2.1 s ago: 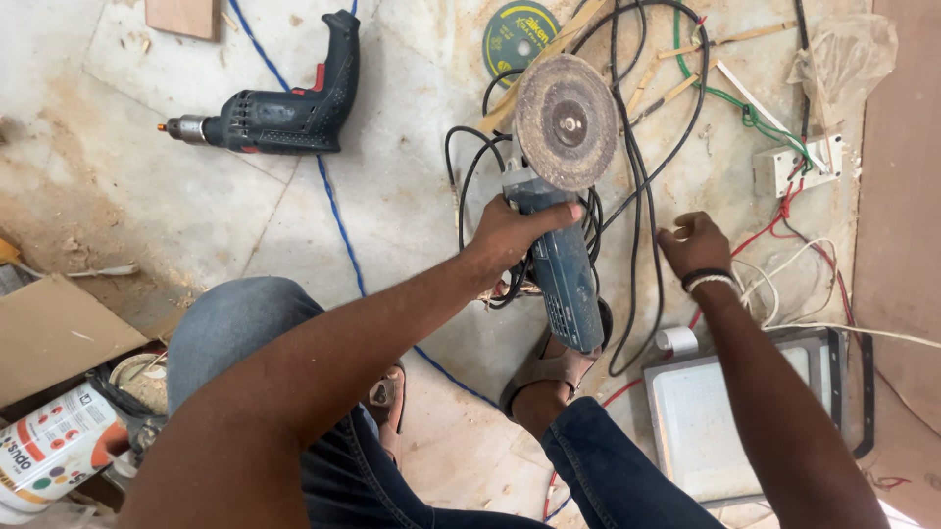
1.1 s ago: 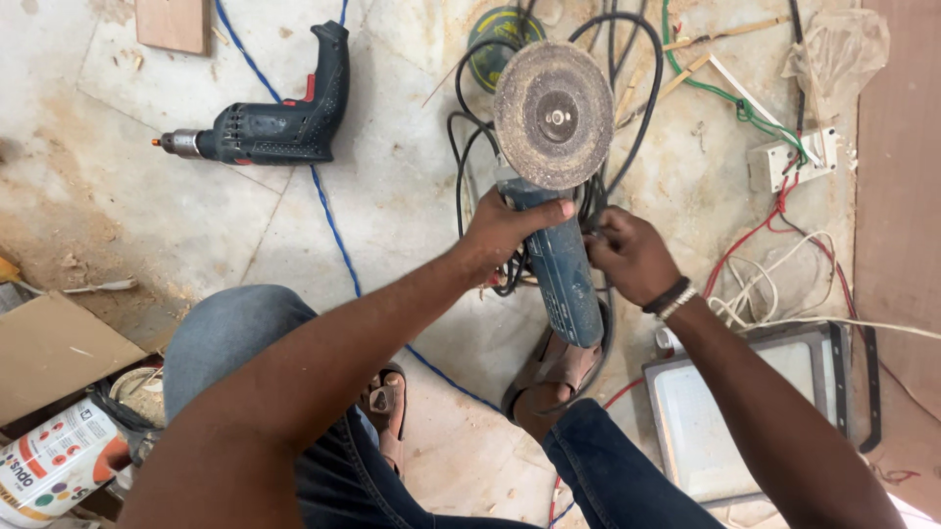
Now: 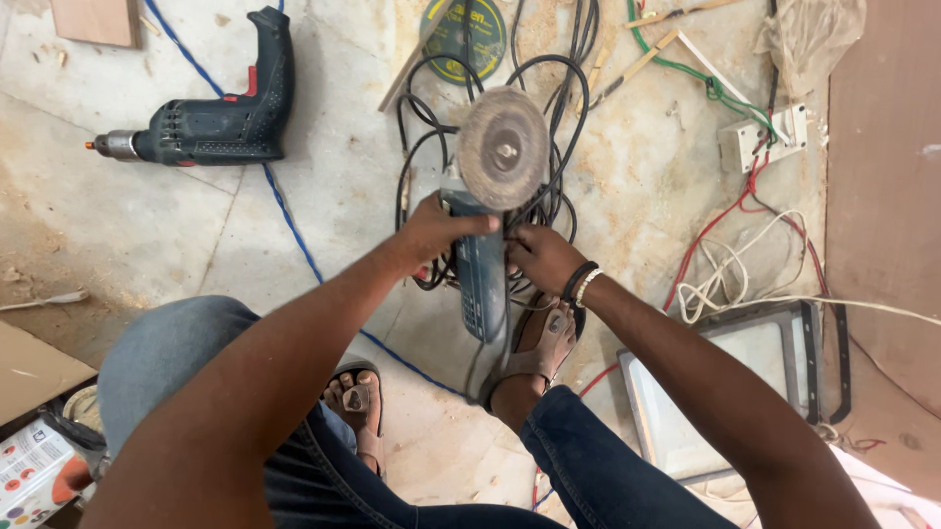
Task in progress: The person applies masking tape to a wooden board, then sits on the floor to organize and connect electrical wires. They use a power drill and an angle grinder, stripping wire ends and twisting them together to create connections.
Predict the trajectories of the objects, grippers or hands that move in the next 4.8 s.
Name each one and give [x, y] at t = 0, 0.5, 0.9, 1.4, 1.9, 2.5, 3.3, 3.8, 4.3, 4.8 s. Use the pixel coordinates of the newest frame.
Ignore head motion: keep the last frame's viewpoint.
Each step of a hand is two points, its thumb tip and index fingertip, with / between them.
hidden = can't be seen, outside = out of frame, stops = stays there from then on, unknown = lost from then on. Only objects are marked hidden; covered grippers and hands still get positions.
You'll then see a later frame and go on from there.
angle grinder: [485, 213] [437, 199] [418, 203] [411, 196] [384, 181] [352, 120] [324, 150] stops
coiled black power cable: [532, 213] [496, 199] [494, 210] [469, 213] [469, 213] [501, 251] [504, 245] [515, 253] [493, 272] [511, 266]
thin metal drill bit: hidden hidden hidden [649, 196] hidden hidden hidden [567, 143] [550, 166] [582, 204]
left hand: [491, 226]/[481, 207] [454, 204]/[410, 190] [457, 249]/[419, 236] [458, 238]/[402, 216] [424, 222]/[376, 210] [381, 177]/[324, 149] [358, 227]/[336, 216] [587, 180]/[566, 101] [533, 200]/[527, 192] [556, 194]/[555, 193]
right hand: [510, 248]/[512, 255] [497, 243]/[503, 249] [569, 229]/[552, 227] [633, 167]/[622, 162] [494, 149]/[437, 113] [575, 193]/[529, 176] [542, 161]/[521, 157] [569, 157]/[558, 128] [546, 178]/[546, 177] [797, 130]/[799, 125]

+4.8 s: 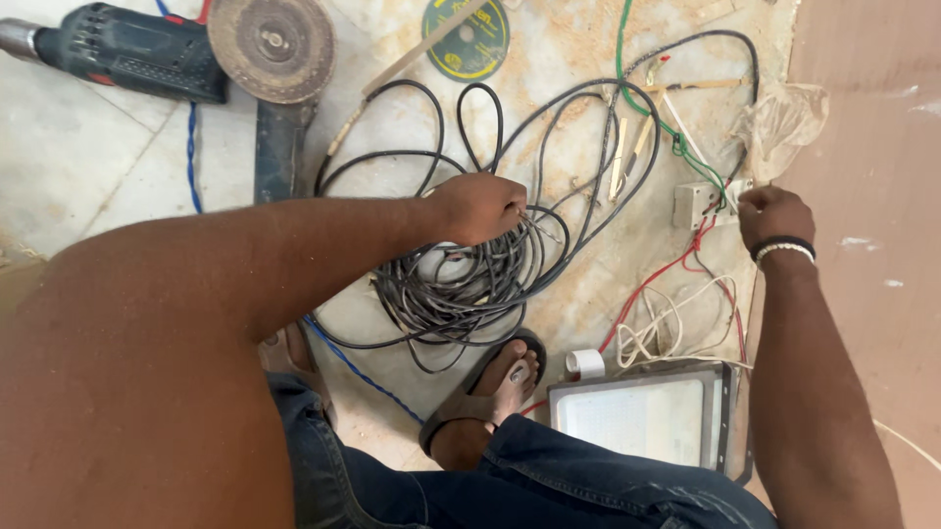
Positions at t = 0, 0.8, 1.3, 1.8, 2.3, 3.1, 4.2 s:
coiled black power cable: [456, 272] [469, 266] [459, 267] [460, 272] [469, 255] [469, 260] [430, 284]
green twisted wire: [654, 118] [654, 118] [654, 118] [656, 119] [661, 119] [669, 115] [569, 90]
thin metal drill bit: [538, 228] hidden hidden hidden [549, 317] [543, 297] hidden
narrow white strip: [687, 132] [687, 132] [713, 126] [679, 113] stops
left hand: [514, 212]/[513, 212] [511, 220]/[501, 224] [500, 217]/[488, 219] [494, 225]/[481, 227] [528, 299]/[523, 302] [523, 283]/[516, 282] [486, 217]/[470, 225]
right hand: [741, 202]/[743, 198] [734, 214]/[740, 208] [799, 179]/[793, 176] [722, 200]/[735, 199] [714, 197]/[726, 201] [728, 194]/[734, 196] [537, 144]/[564, 163]

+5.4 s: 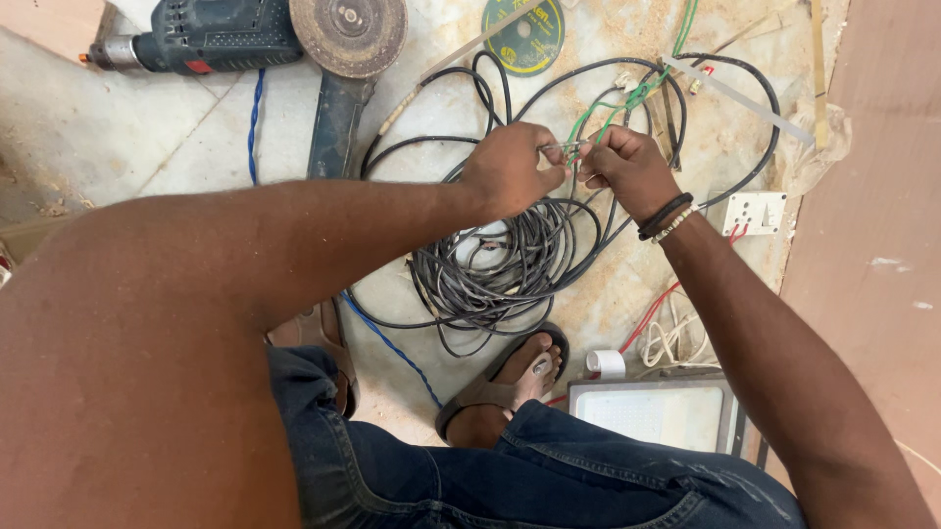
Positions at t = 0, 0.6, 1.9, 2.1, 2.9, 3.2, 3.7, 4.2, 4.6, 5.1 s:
green twisted wire: [638, 94] [634, 94] [639, 107] [642, 123] [620, 127] [626, 137] [621, 139] [615, 141] [609, 141] [603, 131]
thin metal drill bit: [565, 147] [553, 125] [553, 150] [545, 143] [510, 133] [561, 152] [546, 151] [543, 145] [533, 150] [544, 144]
left hand: [566, 173]/[553, 167] [556, 149]/[557, 181] [560, 173]/[552, 205] [562, 191]/[542, 172] [541, 149]/[512, 148] [573, 207]/[541, 185] [553, 161]/[535, 174] [544, 160]/[527, 184] [535, 163]/[513, 176] [539, 170]/[530, 163]
right hand: [590, 151]/[586, 156] [587, 157]/[584, 163] [577, 164]/[569, 171] [583, 159]/[578, 163] [572, 156]/[558, 167] [567, 161]/[560, 170] [566, 148]/[561, 178] [554, 168]/[550, 181] [546, 179]/[549, 183] [553, 176]/[553, 181]

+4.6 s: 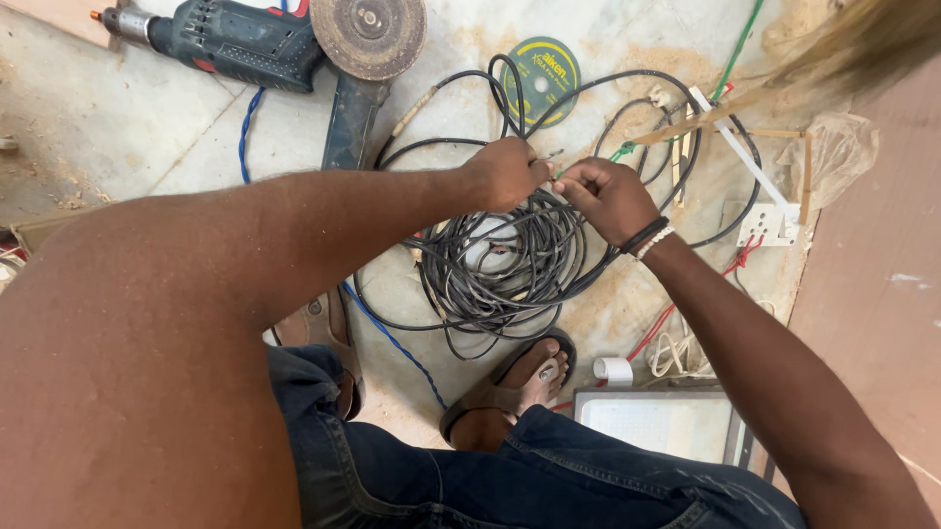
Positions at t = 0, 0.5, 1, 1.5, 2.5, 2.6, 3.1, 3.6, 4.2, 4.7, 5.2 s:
green twisted wire: [625, 148] [619, 139] [629, 137] [631, 128] [619, 137] [619, 138] [621, 142] [622, 145] [616, 142] [614, 144] [607, 137]
thin metal drill bit: [547, 156] [559, 152] [573, 169] [575, 158] [576, 180] [576, 183] [552, 151] hidden hidden [547, 170] [540, 137]
left hand: [548, 169]/[526, 181] [553, 177]/[544, 170] [560, 192]/[569, 165] [564, 164]/[546, 169] [555, 178]/[559, 164] [550, 186]/[553, 167] [547, 175]/[530, 178] [525, 190]/[526, 187] [537, 173]/[524, 190] [547, 201]/[534, 190] [531, 148]/[515, 160]
right hand: [560, 186]/[562, 190] [567, 183]/[566, 188] [573, 191]/[570, 194] [567, 179]/[575, 182] [567, 185]/[564, 194] [569, 189]/[564, 194] [559, 195]/[559, 198] [551, 219]/[546, 207] [554, 199]/[554, 202] [563, 197]/[557, 202] [565, 192]/[562, 189]

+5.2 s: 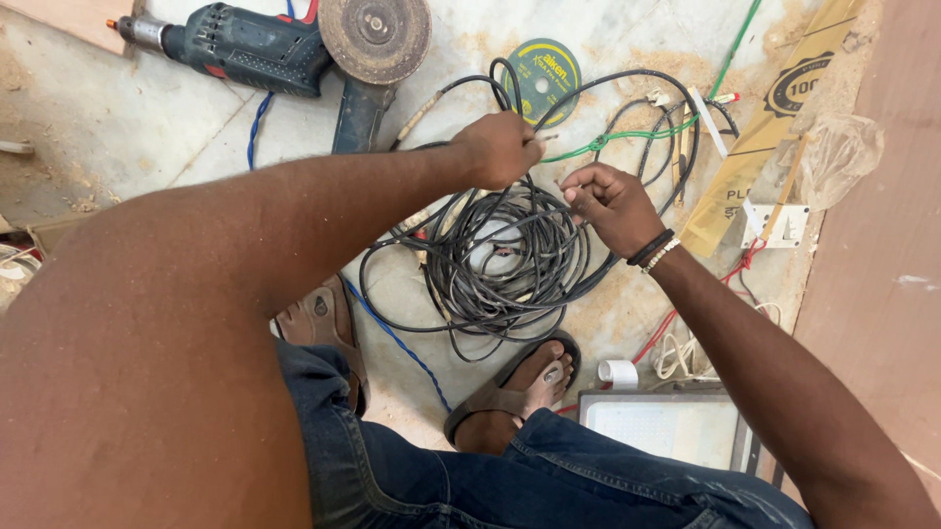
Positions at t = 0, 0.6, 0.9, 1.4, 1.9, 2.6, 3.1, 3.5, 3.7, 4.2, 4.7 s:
green twisted wire: [610, 138] [634, 136] [636, 138] [652, 134] [648, 134] [652, 127] [609, 127] stops
thin metal drill bit: [544, 138] [565, 142] [568, 159] [570, 152] [561, 126] [557, 130] [483, 41] [507, 38] hidden hidden hidden
yellow printed tape strip: [773, 122] [773, 122] [773, 122] [773, 122] [773, 122] [773, 122] [773, 122] [773, 122] [861, 68] [851, 84] [873, 76]
left hand: [535, 149]/[520, 162] [576, 171]/[562, 170] [583, 183]/[557, 189] [580, 182]/[572, 180] [585, 150]/[569, 157] [572, 154]/[559, 166] [493, 61]/[479, 65] [509, 57]/[501, 58] [481, 73]/[472, 74] [443, 168]/[430, 156] [419, 166]/[413, 165]
right hand: [569, 192]/[566, 190] [595, 159]/[596, 157] [598, 159]/[601, 155] [600, 151]/[605, 149] [586, 163]/[586, 164] [581, 156]/[584, 151] [595, 190]/[600, 204] [678, 208]/[694, 199] [768, 176]/[765, 172] [797, 229]/[829, 218] [811, 198]/[858, 168]

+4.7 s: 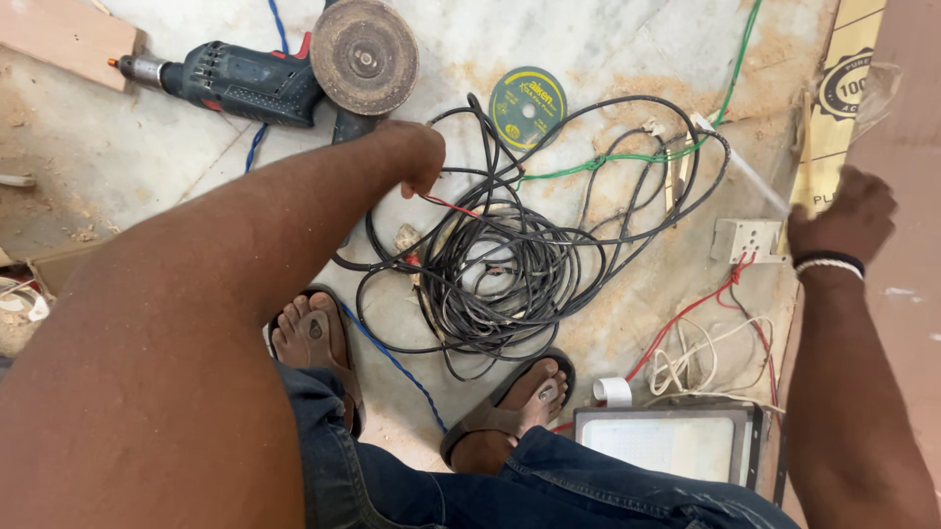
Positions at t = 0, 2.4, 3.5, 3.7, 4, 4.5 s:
narrow white strip: [747, 170] hidden [590, 220] [576, 193] [577, 204] [545, 115]
yellow printed tape strip: [841, 103] [820, 49] [838, 108] stops
left hand: [412, 189]/[406, 188] [520, 57]/outside [550, 215]/[546, 224] [542, 143]/[544, 159] [552, 154]/[550, 176] [544, 92]/[527, 100]
right hand: [797, 214]/[840, 184] [852, 75]/[849, 78] [660, 167]/[655, 180] [728, 153]/[674, 182] [623, 194]/[625, 153] [586, 216]/[581, 215]

